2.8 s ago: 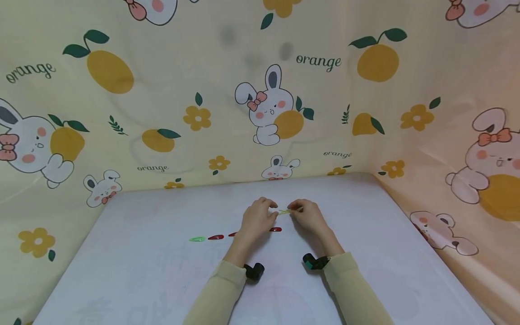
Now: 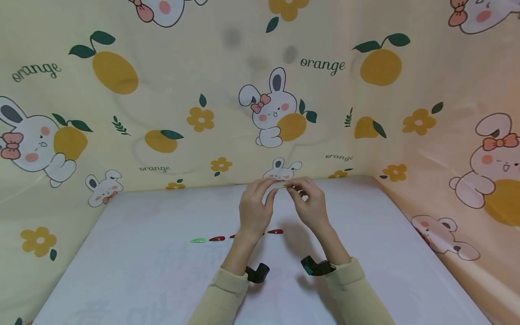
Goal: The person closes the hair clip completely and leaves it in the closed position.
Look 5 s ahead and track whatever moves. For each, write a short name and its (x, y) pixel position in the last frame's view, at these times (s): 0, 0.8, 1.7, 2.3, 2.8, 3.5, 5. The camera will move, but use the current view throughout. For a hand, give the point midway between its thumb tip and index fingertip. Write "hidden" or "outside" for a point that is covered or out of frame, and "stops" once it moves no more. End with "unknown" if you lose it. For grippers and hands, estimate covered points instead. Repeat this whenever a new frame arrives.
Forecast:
yellow snap hair clip: (280, 184) (280, 186) (277, 192) (276, 194) (277, 192) (281, 192) (291, 202)
left hand: (281, 184) (281, 187) (275, 191) (276, 192) (277, 191) (280, 191) (289, 203)
right hand: (292, 187) (291, 187) (288, 191) (287, 193) (288, 192) (290, 189) (299, 202)

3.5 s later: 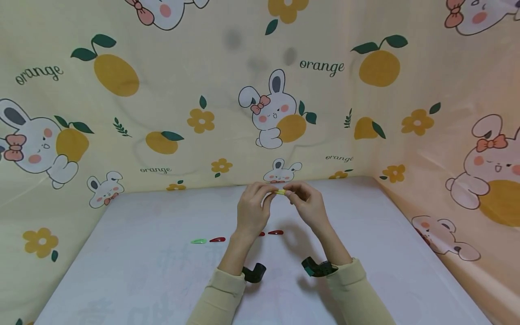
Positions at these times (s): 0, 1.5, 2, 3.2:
yellow snap hair clip: (280, 192) (291, 203) (294, 213) (296, 230)
left hand: (280, 191) (288, 204) (293, 214) (294, 229)
right hand: (290, 190) (298, 202) (303, 213) (304, 229)

